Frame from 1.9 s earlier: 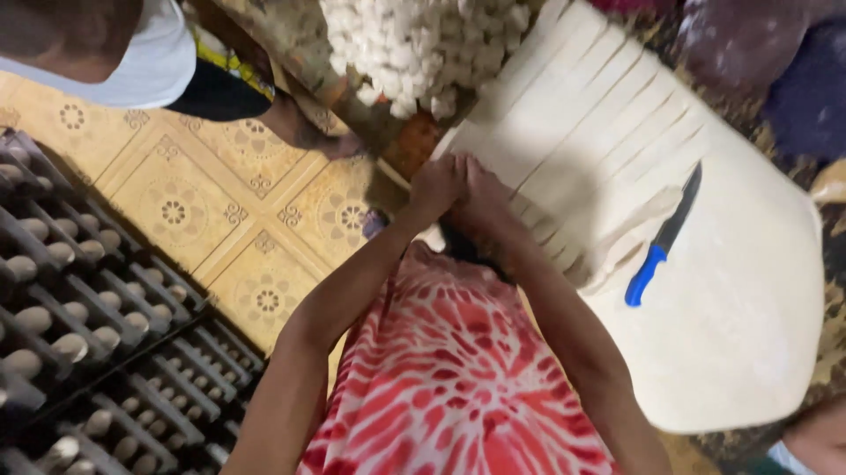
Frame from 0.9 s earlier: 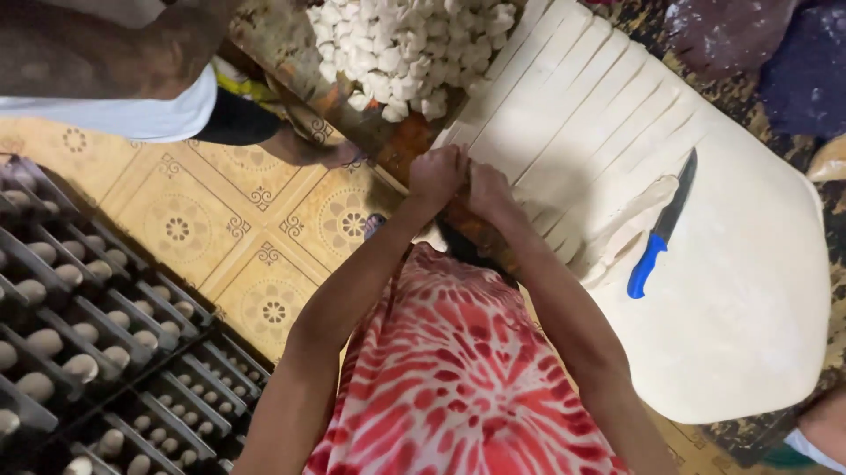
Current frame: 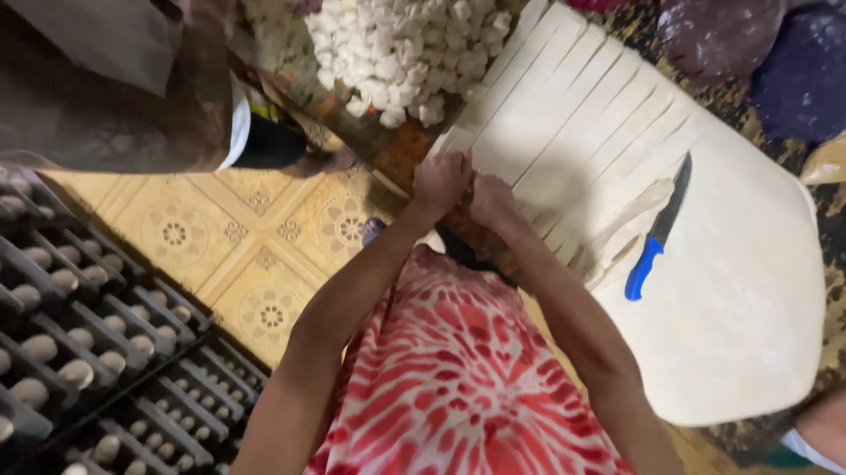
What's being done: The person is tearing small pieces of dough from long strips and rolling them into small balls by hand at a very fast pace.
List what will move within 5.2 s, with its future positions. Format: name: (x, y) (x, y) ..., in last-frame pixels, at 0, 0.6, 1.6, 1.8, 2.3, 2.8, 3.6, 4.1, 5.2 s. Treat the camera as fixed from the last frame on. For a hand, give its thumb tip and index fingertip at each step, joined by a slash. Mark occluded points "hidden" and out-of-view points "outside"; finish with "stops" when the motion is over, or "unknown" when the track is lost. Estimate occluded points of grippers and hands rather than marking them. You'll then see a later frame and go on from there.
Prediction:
short dough strip: (469, 185) (469, 198) (470, 200) (470, 200) (465, 201) (438, 216) hidden hidden (475, 216)
left hand: (468, 157)/(456, 174) (465, 181)/(465, 177) (481, 174)/(467, 186) (472, 166)/(458, 186) (474, 205)/(463, 204) (458, 144)/(443, 152) (469, 178)/(455, 192) (467, 201)/(469, 186) (482, 208)/(471, 211)
right hand: (467, 198)/(473, 203) (478, 210)/(468, 176) (449, 219)/(467, 187) (458, 223)/(470, 209) (459, 217)/(467, 185) (433, 238)/(444, 230) (451, 224)/(467, 213) (450, 227)/(459, 193) (471, 231)/(481, 210)

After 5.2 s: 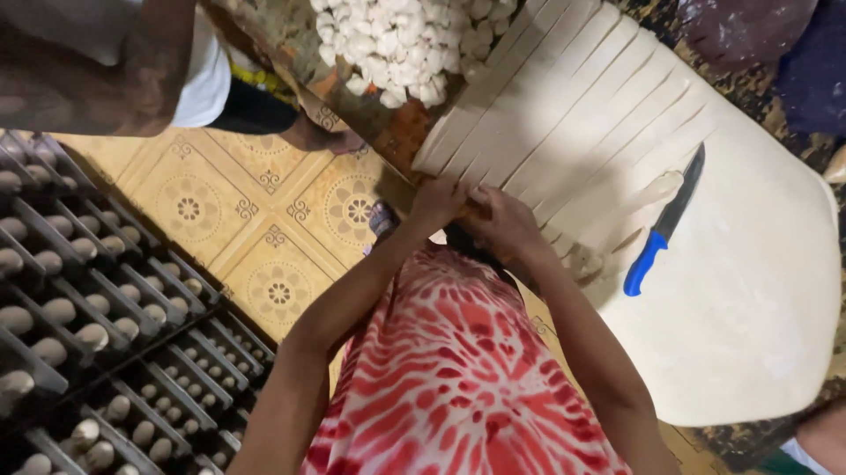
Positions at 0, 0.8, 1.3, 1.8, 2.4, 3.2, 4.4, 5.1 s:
long dough strip: (634, 211) (634, 211) (634, 211) (644, 244) (577, 232) (503, 231) (446, 178) (473, 168)
short dough strip: (468, 201) (452, 174) hidden hidden hidden hidden hidden hidden
left hand: (475, 193)/(465, 196) (404, 102)/(395, 67) (490, 213)/(494, 205) (677, 218)/(678, 180) (526, 244)/(542, 215) (449, 197)/(449, 182) (368, 164)/(375, 155) (388, 171)/(384, 158)
right hand: (462, 216)/(475, 195) (437, 182)/(439, 187) (559, 260)/(563, 262) (656, 274)/(654, 265) (605, 243)/(617, 231) (534, 281)/(550, 268) (510, 181)/(513, 161) (569, 188)/(575, 171)

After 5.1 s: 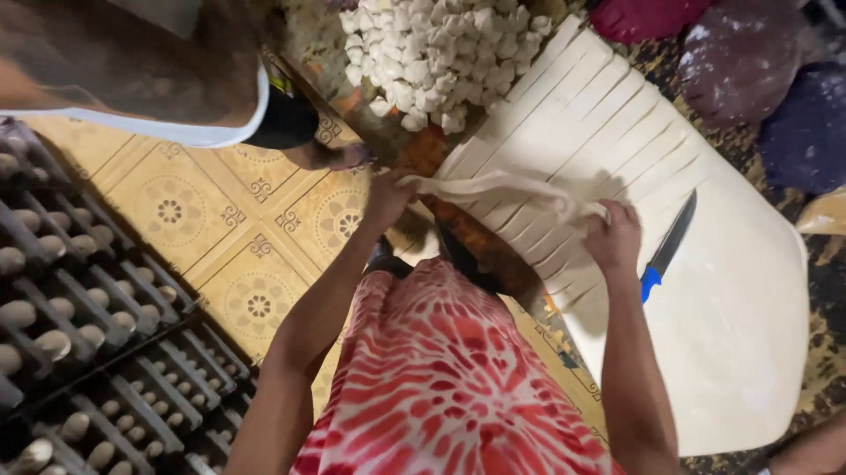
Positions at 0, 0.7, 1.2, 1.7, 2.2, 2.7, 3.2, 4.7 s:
long dough strip: (502, 183) (508, 185) (512, 218) (501, 215) (507, 215) (513, 217) (499, 231) (493, 227)
left hand: (419, 179)/(415, 166) (421, 183)/(412, 207) (435, 205)/(434, 189) (412, 153)/(399, 155) (440, 188)/(430, 209) (448, 204)/(452, 192) (424, 151)/(411, 161) (435, 138)/(423, 132)
right hand: (592, 209)/(598, 194) (421, 221)/(432, 216) (427, 224)/(433, 193) (405, 217)/(407, 200) (433, 219)/(443, 213) (435, 214)/(443, 187) (408, 220)/(423, 218) (413, 217)/(425, 209)

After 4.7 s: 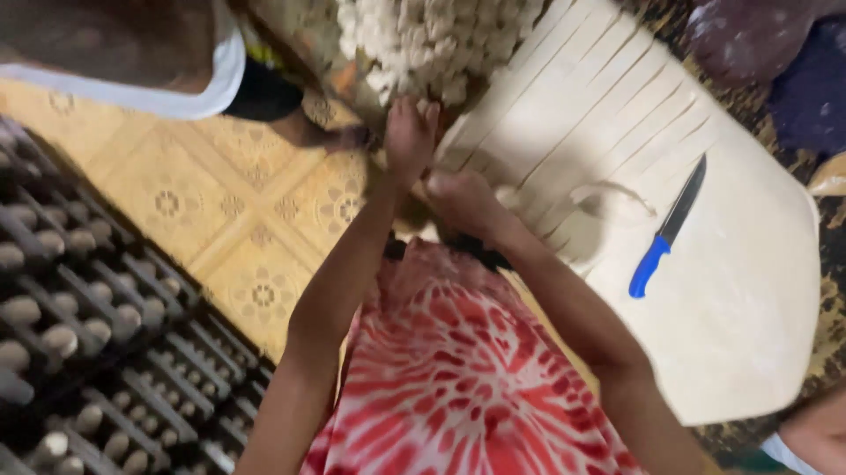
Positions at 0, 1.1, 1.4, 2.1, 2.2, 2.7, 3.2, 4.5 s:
long dough strip: (502, 197) (424, 174) (428, 179) (445, 176) (442, 179) (452, 176) (447, 157) (452, 176)
left hand: (437, 107)/(424, 101) (412, 166)/(406, 162) (406, 171)/(399, 164) (418, 171)/(417, 170) (422, 162)/(422, 171) (451, 141)/(439, 158) (451, 164)/(451, 146) (448, 132)/(438, 147)
right hand: (419, 190)/(431, 181) (441, 190)/(445, 168) (452, 193)/(455, 180) (469, 183)/(472, 161) (448, 195)/(450, 160) (442, 184)/(453, 185) (437, 185)/(448, 147) (446, 189)/(455, 186)

